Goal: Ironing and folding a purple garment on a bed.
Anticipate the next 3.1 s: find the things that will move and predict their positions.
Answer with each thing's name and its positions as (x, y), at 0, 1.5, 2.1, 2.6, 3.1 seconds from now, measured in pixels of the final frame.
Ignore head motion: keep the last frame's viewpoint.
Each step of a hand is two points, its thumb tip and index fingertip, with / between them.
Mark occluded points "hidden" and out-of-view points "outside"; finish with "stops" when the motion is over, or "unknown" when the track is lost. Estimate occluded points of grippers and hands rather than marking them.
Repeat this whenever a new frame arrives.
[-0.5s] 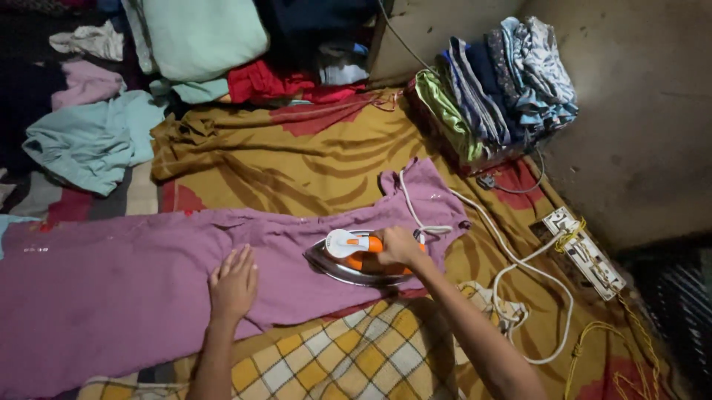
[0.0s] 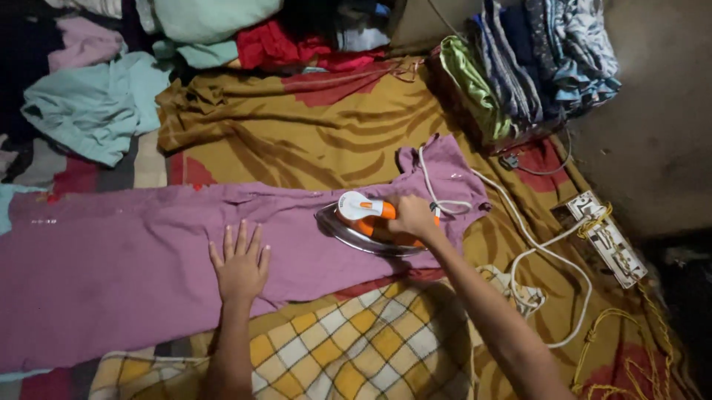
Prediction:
orange and white clothes iron: (373, 223) (344, 252) (336, 238) (314, 223) (314, 252)
left hand: (267, 249)/(258, 225) (254, 250)/(243, 225) (245, 249)/(231, 223) (243, 250)/(227, 228) (226, 230)/(208, 220)
right hand: (389, 221)/(388, 208) (350, 253)/(350, 234) (337, 243)/(338, 225) (313, 220)/(321, 209) (321, 252)/(319, 236)

